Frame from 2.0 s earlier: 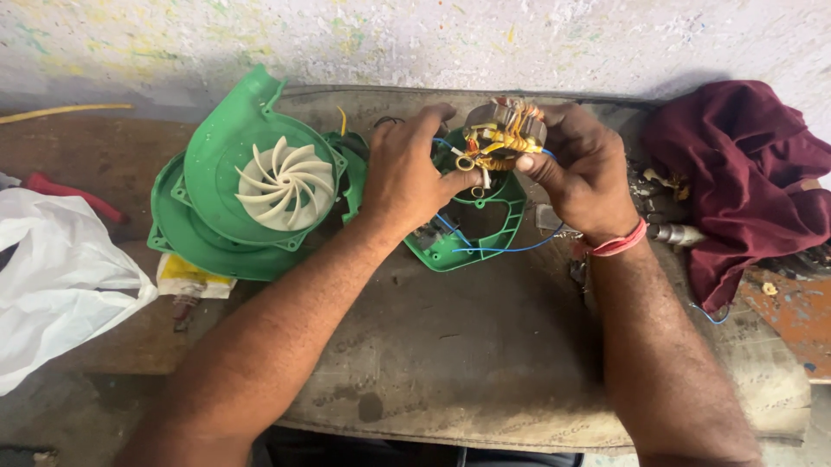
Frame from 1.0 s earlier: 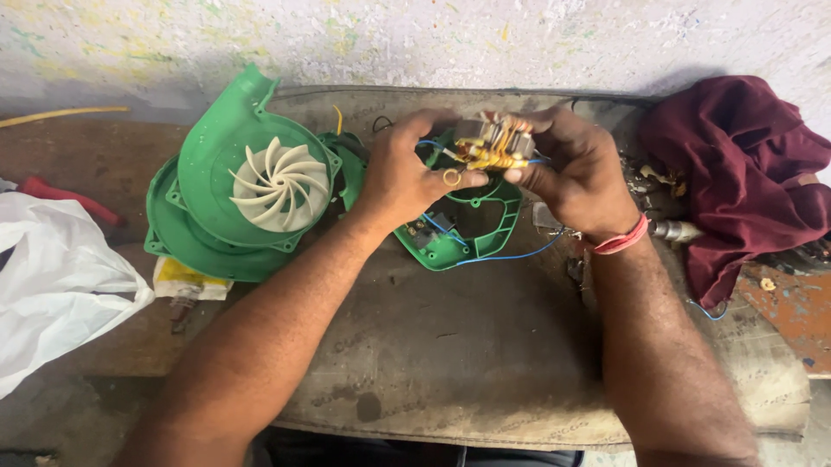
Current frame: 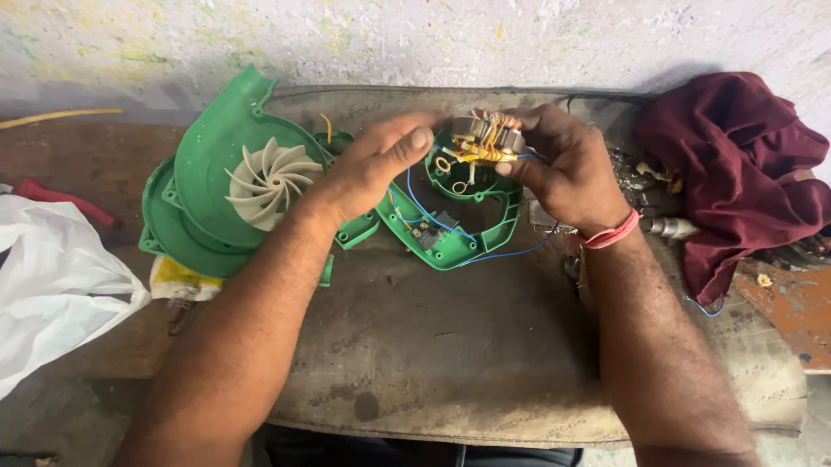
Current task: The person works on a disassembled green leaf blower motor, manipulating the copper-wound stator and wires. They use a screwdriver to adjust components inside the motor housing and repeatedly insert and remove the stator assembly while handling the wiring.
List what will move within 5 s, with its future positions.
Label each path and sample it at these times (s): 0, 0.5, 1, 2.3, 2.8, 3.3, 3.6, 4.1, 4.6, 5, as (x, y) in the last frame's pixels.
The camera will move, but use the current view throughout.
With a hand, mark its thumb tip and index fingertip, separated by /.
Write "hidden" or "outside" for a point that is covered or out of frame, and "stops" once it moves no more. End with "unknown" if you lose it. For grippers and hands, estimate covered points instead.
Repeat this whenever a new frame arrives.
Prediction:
copper-wound stator with wires: (486, 139) (479, 145) (467, 149) (460, 164) (458, 162) (460, 162) (464, 167) stops
left hand: (427, 138)/(444, 116) (458, 169)/(440, 116) (437, 171)/(444, 114) (449, 146)/(434, 129) (460, 147)/(454, 120) (456, 153)/(443, 130) (450, 157)/(441, 138) (455, 151)/(445, 136) (453, 147)/(440, 138) (453, 144)/(443, 135)
right hand: (499, 169)/(498, 127) (489, 174)/(492, 135) (492, 176)/(483, 139) (493, 185)/(468, 161) (486, 180)/(466, 161) (508, 186)/(493, 125) (505, 177)/(509, 140) (517, 143)/(527, 132) (500, 162)/(496, 151) (499, 156)/(503, 152)

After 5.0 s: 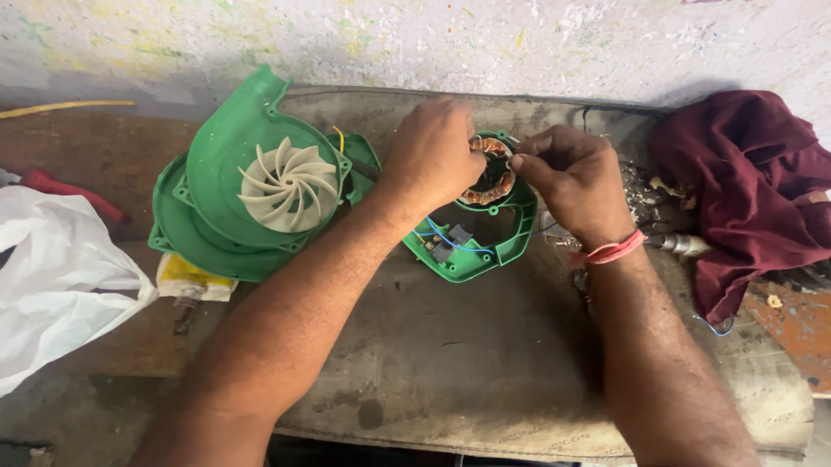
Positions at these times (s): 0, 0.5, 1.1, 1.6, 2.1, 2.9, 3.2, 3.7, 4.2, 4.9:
left hand: (472, 147)/(463, 138) (491, 150)/(477, 123) (448, 188)/(435, 148) (425, 159)/(430, 138) (461, 179)/(439, 146) (465, 178)/(436, 160) (469, 182)/(440, 157) (468, 181)/(436, 156) (465, 180)/(435, 156) (466, 174)/(443, 123)
right hand: (518, 161)/(522, 158) (521, 157)/(527, 143) (521, 164)/(514, 146) (519, 166)/(515, 147) (531, 175)/(533, 158) (532, 169)/(534, 157) (529, 170)/(534, 157) (530, 169)/(519, 163) (525, 170)/(520, 166) (545, 165)/(547, 144)

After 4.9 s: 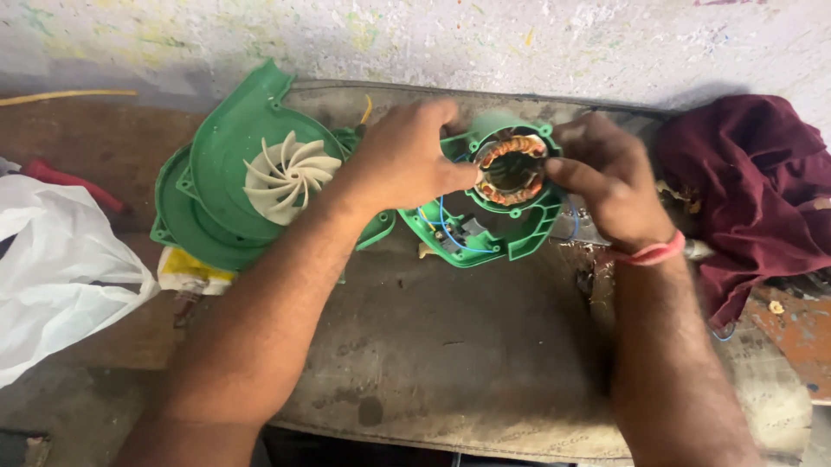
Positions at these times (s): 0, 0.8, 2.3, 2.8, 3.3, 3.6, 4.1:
copper-wound stator with wires: (510, 169) (523, 159) (512, 136) (498, 165) (483, 151) (480, 145) (476, 142)
green motor housing with handle: (491, 208) (505, 201) (499, 196) (478, 209) (471, 198) (473, 192) (464, 194)
green-handled screwdriver: hidden hidden hidden (592, 183) (597, 144) (646, 112) (520, 154)
left hand: (475, 172)/(453, 120) (483, 174)/(475, 119) (473, 141)/(449, 150) (457, 167)/(447, 142) (455, 149)/(435, 133) (452, 148)/(428, 141) (448, 147)/(427, 143)
right hand: (554, 165)/(557, 143) (573, 153)/(573, 130) (579, 132)/(574, 125) (606, 134)/(616, 119) (610, 155)/(617, 130) (674, 112)/(722, 90) (519, 165)/(542, 137)

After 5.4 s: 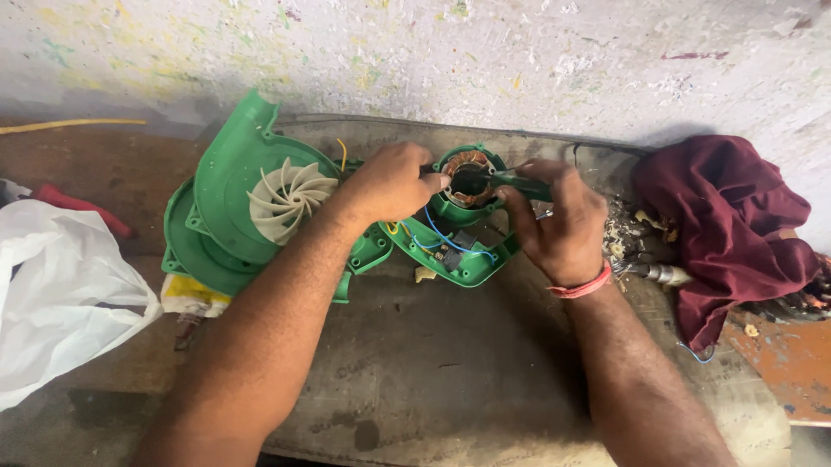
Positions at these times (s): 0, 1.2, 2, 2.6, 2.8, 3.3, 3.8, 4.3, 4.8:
right hand: (503, 188)/(531, 170) (493, 202)/(518, 189) (514, 203)/(528, 190) (505, 198)/(528, 186) (512, 194)/(537, 183) (510, 196)/(532, 189) (515, 185)/(539, 174) (520, 185)/(541, 178) (525, 180)/(547, 172)

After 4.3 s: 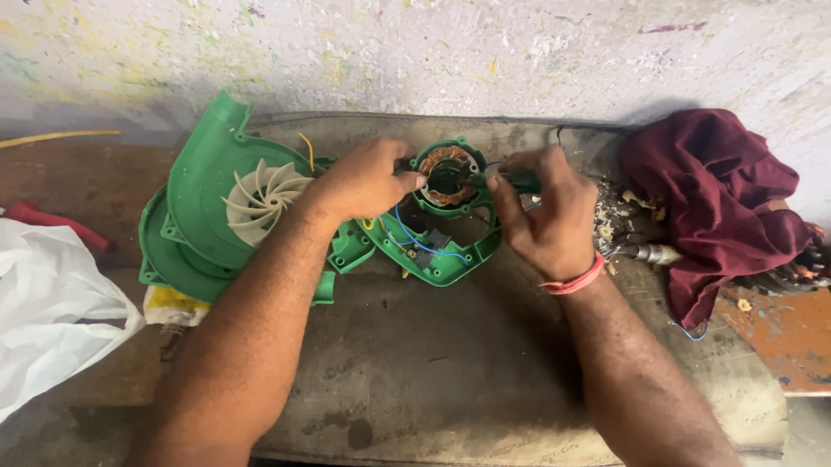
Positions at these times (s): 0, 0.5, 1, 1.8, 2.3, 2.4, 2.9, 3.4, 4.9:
right hand: (497, 174)/(517, 165) (502, 168)/(523, 159) (506, 169)/(530, 163) (520, 153)/(536, 156) (476, 191)/(495, 177) (478, 190)/(494, 178) (485, 188)/(496, 175) (489, 183)/(499, 175) (494, 208)/(500, 187)

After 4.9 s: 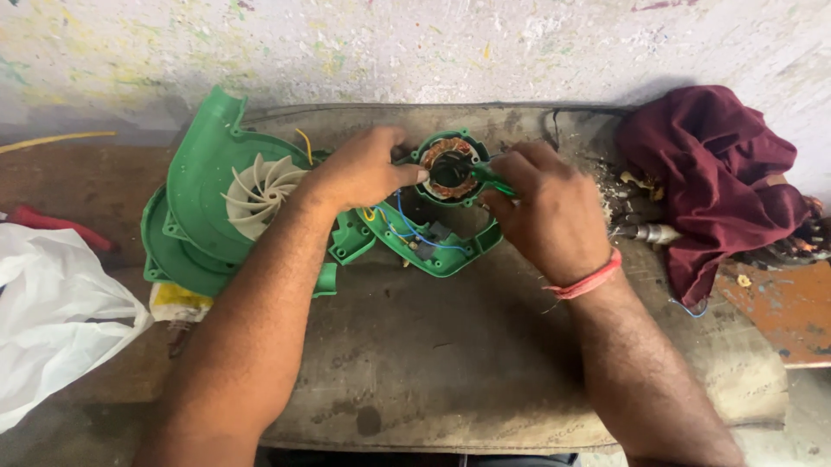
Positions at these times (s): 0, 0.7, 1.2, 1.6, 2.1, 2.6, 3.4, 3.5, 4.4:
green-handled screwdriver: (484, 175) (491, 165) (486, 162) (487, 159) (490, 162) (489, 161) (484, 171) (485, 171) (508, 169)
right hand: (489, 195)/(494, 173) (505, 151)/(526, 147) (480, 170)/(501, 158) (494, 157)/(514, 151) (503, 151)/(519, 151) (489, 161)/(510, 158) (481, 171)/(502, 166) (478, 170)/(501, 164) (527, 149)/(545, 151)

